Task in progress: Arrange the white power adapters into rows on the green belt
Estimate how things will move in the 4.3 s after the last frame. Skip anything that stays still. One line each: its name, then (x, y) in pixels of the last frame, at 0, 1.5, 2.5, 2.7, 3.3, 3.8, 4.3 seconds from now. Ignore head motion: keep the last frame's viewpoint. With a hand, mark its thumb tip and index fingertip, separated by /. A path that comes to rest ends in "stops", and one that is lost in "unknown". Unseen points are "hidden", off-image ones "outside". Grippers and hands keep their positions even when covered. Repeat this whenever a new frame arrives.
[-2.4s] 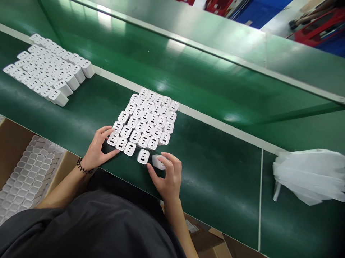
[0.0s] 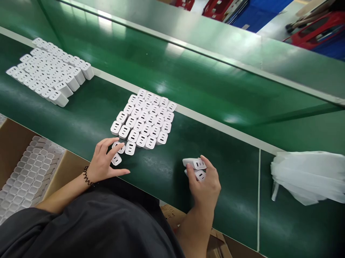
white power adapter: (116, 158) (116, 152) (120, 153) (121, 153) (98, 141) stops
white power adapter: (119, 147) (125, 151) (129, 155) (130, 155) (108, 141) hidden hidden
white power adapter: (130, 148) (134, 152) (189, 161) (210, 157) stops
white power adapter: (195, 163) (196, 160) (213, 162) (224, 164) stops
white power adapter: (198, 174) (208, 177) stops
white power adapter: (142, 140) (142, 140) (142, 140) (142, 140) (141, 139) (140, 144) (145, 151)
white power adapter: (151, 143) (151, 143) (151, 143) (151, 143) (149, 147) (146, 151) (152, 159)
left hand: (127, 164)/(123, 144) (124, 158)/(126, 137) (127, 163)/(131, 137) (127, 163)/(131, 137) (109, 148)/(111, 134) (131, 154)/(137, 142) (130, 152)/(138, 141)
right hand: (188, 164)/(200, 156) (138, 163)/(134, 154) (185, 165)/(197, 156) (176, 164)/(184, 153) (142, 153)/(142, 140) (143, 158)/(147, 143) (146, 158)/(145, 147)

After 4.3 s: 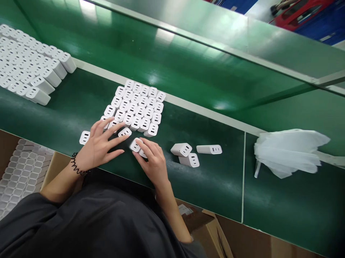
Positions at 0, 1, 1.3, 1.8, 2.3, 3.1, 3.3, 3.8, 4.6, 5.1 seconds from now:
white power adapter: (136, 145) (169, 146) stops
white power adapter: (143, 152) (179, 153) stops
white power adapter: (105, 120) (107, 126) (118, 138) (122, 144) (126, 154) (126, 152) (126, 151) (127, 149) (126, 150) (122, 159)
white power adapter: (113, 125) (117, 131) (127, 141) (132, 144) (139, 147) (136, 152) (136, 151) (137, 151) (136, 152) (132, 161)
white power adapter: (125, 133) (130, 136) (137, 144) (142, 148) (148, 155) (145, 158) (146, 156) (146, 152) stops
left hand: (121, 148)/(127, 135) (114, 143)/(117, 132) (121, 151)/(127, 142) (122, 148)/(129, 137) (129, 161)/(134, 139) (127, 158)/(136, 138) (129, 158)/(138, 136) (132, 157)/(138, 137) (132, 159)/(136, 139) (129, 166)/(132, 149)
right hand: (137, 151)/(136, 141) (134, 147)/(130, 138) (135, 150)/(136, 147) (134, 149)/(132, 137) (141, 153)/(139, 140) (141, 165)/(139, 146) (146, 163)/(145, 145) (141, 158)/(143, 142) (150, 158)/(153, 147) (136, 170)/(131, 164)

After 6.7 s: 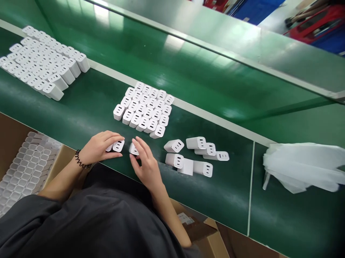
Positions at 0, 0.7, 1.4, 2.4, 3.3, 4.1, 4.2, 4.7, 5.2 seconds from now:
white power adapter: (109, 147) (88, 124) (75, 122) stops
white power adapter: (118, 145) (102, 133) (85, 121) stops
white power adapter: (134, 148) (99, 121) (95, 118) stops
white power adapter: (151, 126) (151, 126) (139, 146) (138, 151) (130, 157) (142, 152) stops
white power adapter: (158, 131) (156, 140) (153, 149) (148, 155) (145, 155) (169, 155) stops
white power adapter: (127, 116) (127, 116) (127, 116) (127, 116) (127, 116) (127, 116) (127, 116) (125, 116) (118, 131)
white power adapter: (135, 120) (135, 120) (135, 120) (135, 120) (135, 120) (135, 120) (135, 120) (132, 121) (130, 130)
white power adapter: (143, 124) (143, 124) (143, 124) (143, 124) (143, 124) (143, 124) (143, 124) (140, 123) (140, 130)
left hand: (121, 154)/(123, 139) (101, 127)/(101, 115) (137, 150)/(146, 135) (138, 158)/(145, 141) (133, 169)/(139, 138) (142, 160)/(148, 143) (137, 150)/(143, 135) (126, 130)/(134, 121) (118, 138)/(123, 125)
right hand: (134, 155)/(132, 139) (149, 138)/(148, 121) (150, 155)/(158, 139) (155, 163)/(153, 146) (128, 164)/(131, 149) (167, 160)/(172, 147) (162, 155)/(165, 142) (138, 134)/(134, 125) (129, 137)/(129, 123)

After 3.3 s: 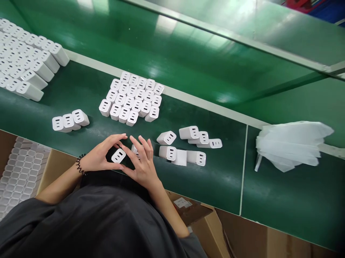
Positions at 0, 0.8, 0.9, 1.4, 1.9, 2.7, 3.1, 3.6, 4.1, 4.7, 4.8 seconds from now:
white power adapter: (119, 156) (132, 149) (129, 148) (129, 148) (129, 148) (129, 148) (129, 148) (129, 148) (129, 148) (133, 152) (133, 152)
white power adapter: (136, 150) (160, 149) stops
white power adapter: (115, 111) (115, 111) (115, 111) (112, 112) (105, 130) (105, 132) (105, 133) (105, 133) (105, 135) (107, 140) (107, 140)
white power adapter: (124, 115) (124, 115) (124, 115) (120, 117) (119, 126) (115, 134) (115, 133) (116, 134) (116, 136) (117, 142) (117, 142)
white power adapter: (132, 118) (132, 118) (132, 118) (129, 118) (129, 126) (126, 133) (130, 132) (125, 136) (125, 137) (126, 145) (126, 145)
left hand: (124, 167)/(126, 135) (133, 156)/(138, 138) (127, 147)/(131, 131) (114, 127)/(121, 117) (106, 137)/(109, 123) (115, 141)/(114, 120) (114, 139)/(114, 120) (114, 140)/(115, 121) (114, 142)/(116, 122) (115, 147)/(119, 127) (115, 148)/(119, 127)
right hand: (119, 162)/(121, 147) (159, 153)/(162, 140) (153, 150)/(154, 136) (127, 130)/(122, 121) (117, 134)/(117, 119) (124, 136)/(122, 123) (139, 132)/(125, 125) (133, 135)/(118, 127) (132, 136)/(117, 128) (125, 154)/(121, 131) (123, 153)/(121, 131)

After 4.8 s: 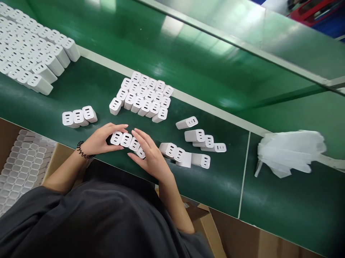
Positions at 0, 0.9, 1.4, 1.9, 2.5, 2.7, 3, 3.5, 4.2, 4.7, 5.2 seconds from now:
white power adapter: (68, 119) (68, 119) (68, 119) (68, 119) (68, 119) (68, 119) (68, 119) (68, 119) (78, 126) (86, 137) (97, 150)
white power adapter: (79, 117) (79, 117) (79, 117) (79, 117) (79, 117) (79, 117) (79, 117) (83, 120) (89, 125) (91, 131) (93, 138)
white power adapter: (201, 161) (201, 161) (201, 161) (201, 161) (201, 159) (201, 159) (201, 158) (202, 161) (206, 168) stops
white power adapter: (186, 159) (186, 159) hidden hidden (191, 158) (190, 156) (194, 157) (202, 157) (197, 155) stops
white power adapter: (89, 114) (89, 114) (89, 114) (89, 114) (89, 114) (89, 114) (89, 114) hidden hidden hidden (89, 123)
white power adapter: (141, 151) (111, 135) (114, 132) (114, 132) (114, 132) (114, 132) (114, 132) (114, 132) (117, 135) (118, 137) hidden
white power adapter: (116, 138) (92, 145) (161, 153) (163, 147) hidden hidden hidden (166, 143) stops
white power adapter: (126, 140) (95, 125) (94, 125) (94, 125) (94, 125) (94, 125) (94, 125) hidden hidden (102, 129) hidden
white power adapter: (135, 144) (103, 130) (103, 128) (103, 128) (103, 128) (103, 128) (103, 128) (103, 128) (108, 131) (110, 133) hidden
left hand: (123, 146)/(129, 125) (105, 157)/(98, 135) (161, 159)/(167, 149) (150, 146)/(151, 139) (173, 159)/(190, 140) (183, 159)/(199, 143) (182, 156)/(189, 142) (109, 138)/(109, 119) (89, 130)/(93, 119) (103, 137)/(104, 122) (69, 112)/(98, 116)
right hand: (131, 152)/(131, 130) (106, 135)/(101, 120) (173, 130)/(174, 116) (158, 150)/(163, 137) (187, 161)/(199, 150) (190, 160)/(194, 151) (203, 155)/(195, 151) (192, 157)/(202, 146) (97, 135)/(95, 129) (109, 140)/(108, 126) (101, 147)/(97, 128)

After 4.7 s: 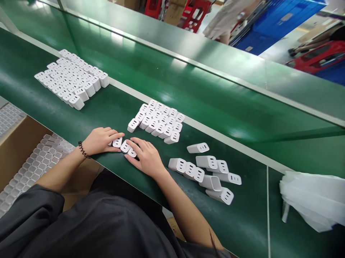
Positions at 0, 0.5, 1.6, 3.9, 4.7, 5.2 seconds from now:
white power adapter: (107, 147) (115, 160) hidden hidden hidden hidden
white power adapter: (112, 143) (115, 149) (99, 149) hidden hidden hidden
white power adapter: hidden (114, 136) (96, 141) hidden hidden hidden
white power adapter: (132, 152) hidden (147, 156) (147, 156) (142, 154) (130, 139)
white power adapter: (117, 143) hidden (134, 149) (134, 149) (131, 156) (128, 160)
white power adapter: (125, 147) hidden (141, 153) (141, 153) (134, 152) (128, 150)
left hand: (120, 150)/(122, 136) (101, 126)/(120, 131) (99, 146)/(95, 133) (56, 134)/(48, 133) (141, 163)/(147, 145) (112, 131)/(127, 142)
right hand: (126, 153)/(126, 141) (122, 158)/(122, 141) (99, 141)/(95, 135) unknown

